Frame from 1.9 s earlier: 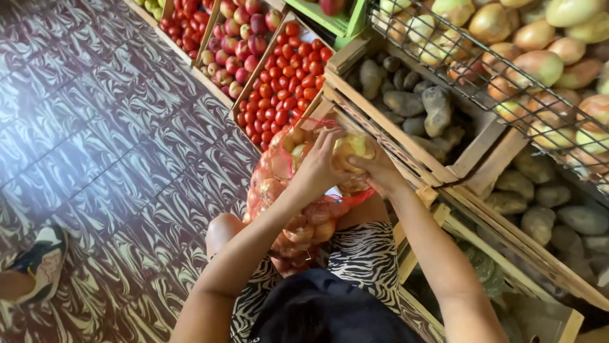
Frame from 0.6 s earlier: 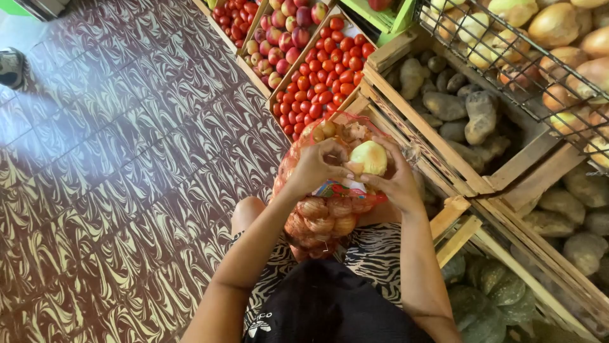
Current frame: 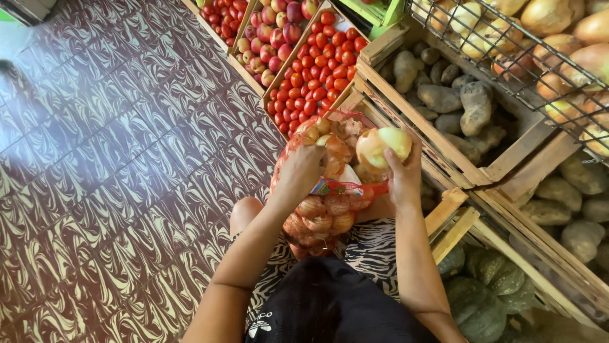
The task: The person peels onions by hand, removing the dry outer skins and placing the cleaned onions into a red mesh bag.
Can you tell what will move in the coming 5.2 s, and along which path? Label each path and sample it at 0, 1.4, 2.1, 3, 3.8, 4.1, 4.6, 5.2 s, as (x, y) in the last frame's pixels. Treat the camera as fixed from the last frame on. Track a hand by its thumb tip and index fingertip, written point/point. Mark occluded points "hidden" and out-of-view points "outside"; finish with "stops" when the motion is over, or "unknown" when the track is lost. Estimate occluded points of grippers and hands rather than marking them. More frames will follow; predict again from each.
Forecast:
large pale yellow onion: (390, 146) (411, 161) outside hidden hidden hidden hidden hidden
left hand: (328, 172)/(327, 165) (348, 151)/(354, 143) (365, 172)/(371, 162) (334, 198)/(331, 188) (345, 174)/(351, 177) (357, 171)/(364, 167) (352, 175)/(346, 153) (352, 171)/(338, 144)
right hand: (384, 151)/(405, 130) (433, 158)/(400, 144) outside (352, 199)/(353, 184) (360, 206)/(355, 189) (364, 200)/(360, 185) (342, 183)/(351, 148) (340, 175)/(344, 150)

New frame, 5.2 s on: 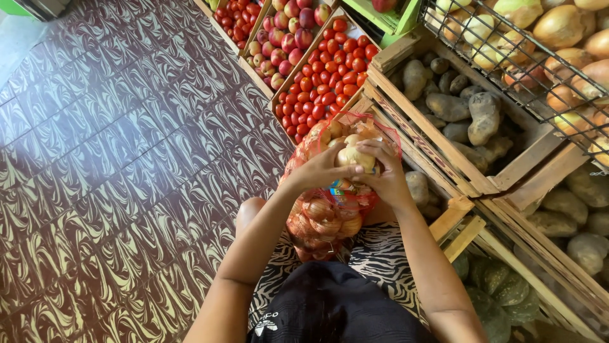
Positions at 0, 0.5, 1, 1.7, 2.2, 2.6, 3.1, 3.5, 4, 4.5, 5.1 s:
yellow onion: (356, 155) (343, 160) (343, 156) (331, 138) (357, 155) (362, 153) (370, 159) outside hidden hidden hidden
left hand: (363, 169)/(349, 143) (348, 161)/(341, 144) (347, 167)/(341, 141) (339, 132)/(335, 132) (369, 163)/(357, 150) (358, 173)/(359, 138) (359, 176)/(371, 135) (342, 189)/(349, 181) (357, 207)/(363, 182) (349, 178)/(346, 175) (340, 199)/(338, 200)
right hand: (351, 173)/(356, 149) (352, 145)/(357, 139) (378, 138)/(382, 138) (372, 155)/(379, 131) (359, 164)/(364, 157) (356, 168)/(367, 137) (366, 179)/(388, 140) outside/(602, 18) (361, 181)/(358, 171) (350, 211)/(353, 188) (361, 211)/(356, 200)

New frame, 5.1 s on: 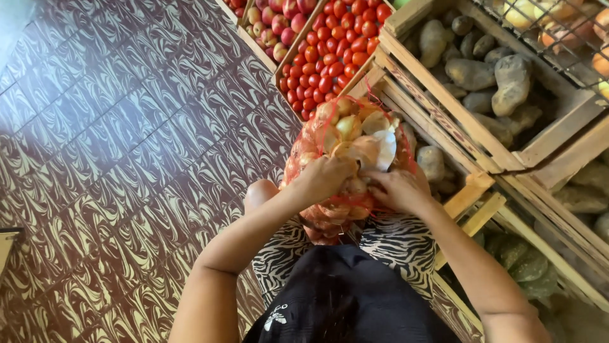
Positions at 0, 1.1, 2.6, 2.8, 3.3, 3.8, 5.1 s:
small pinkish-brown onion: hidden (369, 175) (376, 161) (371, 159) (360, 161) (357, 158) (352, 152)
left hand: (348, 180)/(345, 180) (343, 162)/(349, 135) (367, 163)/(367, 150) (362, 165)/(363, 160) (365, 183)/(364, 139) (361, 179)/(363, 141) (354, 172)/(352, 138)
right hand: (370, 194)/(365, 181) (351, 185)/(362, 158) (375, 166)/(381, 146) (378, 163)/(374, 145) (368, 161)/(375, 147) (379, 148)/(379, 143) (377, 151)/(384, 146)

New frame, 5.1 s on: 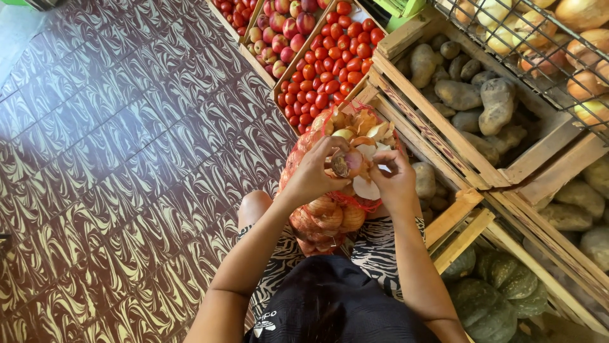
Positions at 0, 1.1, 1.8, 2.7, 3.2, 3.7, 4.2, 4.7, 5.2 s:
small pinkish-brown onion: (346, 163) (345, 168) (344, 165) (342, 167) (336, 154) (339, 157) (338, 165) stops
left hand: (349, 182)/(346, 149) (355, 182)/(352, 147) (351, 178)/(348, 141) (351, 183)/(350, 148) (337, 156)/(335, 132) (333, 154)/(336, 139) (354, 186)/(342, 150) (329, 176)/(347, 153) (331, 171)/(344, 148)
right hand: (371, 163)/(377, 158) (350, 185)/(354, 163) (350, 181)/(364, 173) (357, 177)/(358, 167) (368, 178)/(364, 170) (351, 175)/(358, 170) (341, 188)/(344, 158) (347, 189)/(355, 170) (360, 183)/(359, 181)

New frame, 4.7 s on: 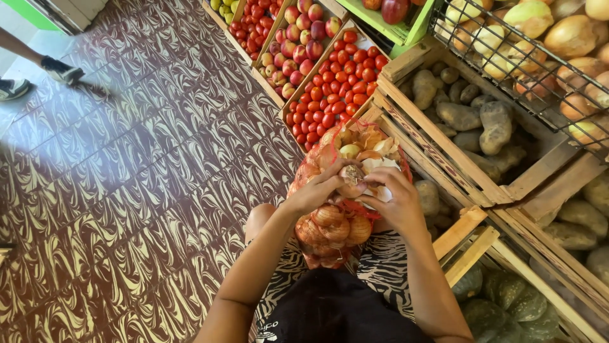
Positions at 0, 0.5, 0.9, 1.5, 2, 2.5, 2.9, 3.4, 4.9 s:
small pinkish-brown onion: (351, 179) (350, 179) (350, 170) (334, 158) (348, 173) (401, 191) hidden hidden hidden
left hand: (340, 184)/(356, 164) (341, 181)/(354, 160) (343, 172)/(352, 150) (328, 164)/(334, 139) (341, 178)/(355, 155) (359, 170)/(366, 161) (363, 217)/(367, 190) (366, 207)/(355, 186) (345, 230)/(342, 222)
right hand: (357, 197)/(365, 179) (369, 192)/(369, 190) (373, 179)/(374, 167) (374, 177)/(374, 173) (360, 176)/(360, 174) (403, 170)/(396, 170) (518, 107)/(541, 83) (388, 152)/(394, 153) (397, 206)/(375, 173)

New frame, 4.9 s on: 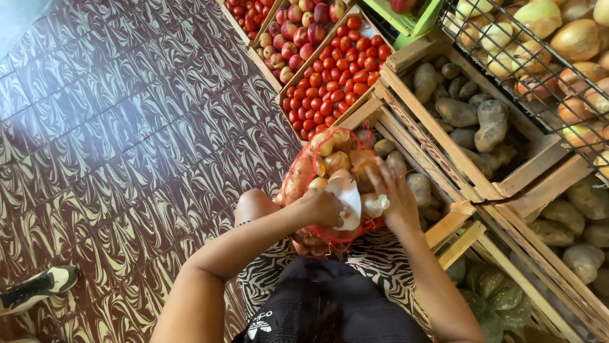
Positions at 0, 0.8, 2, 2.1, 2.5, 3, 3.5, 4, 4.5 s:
golden yellow-green onion: (348, 145) (348, 145) (348, 151) (348, 148) (338, 145) (340, 147) (336, 143) (334, 139) (335, 133)
red mesh bag of onions: (333, 192) (321, 193) stops
left hand: (338, 221)/(336, 213) (345, 197)/(345, 190) (342, 163)/(335, 164) (339, 147)/(334, 144) (341, 165)/(334, 120) (328, 168)/(341, 123) (323, 163)/(342, 124) (329, 163)/(335, 119) (335, 157)/(334, 113)
right hand: (391, 200)/(373, 166) (350, 203)/(348, 195) (342, 166)/(346, 136) (340, 163)/(346, 135) (341, 164)/(347, 139) (351, 156)/(357, 134) (354, 155)/(354, 149) (347, 149)/(360, 119) (340, 157)/(357, 132)

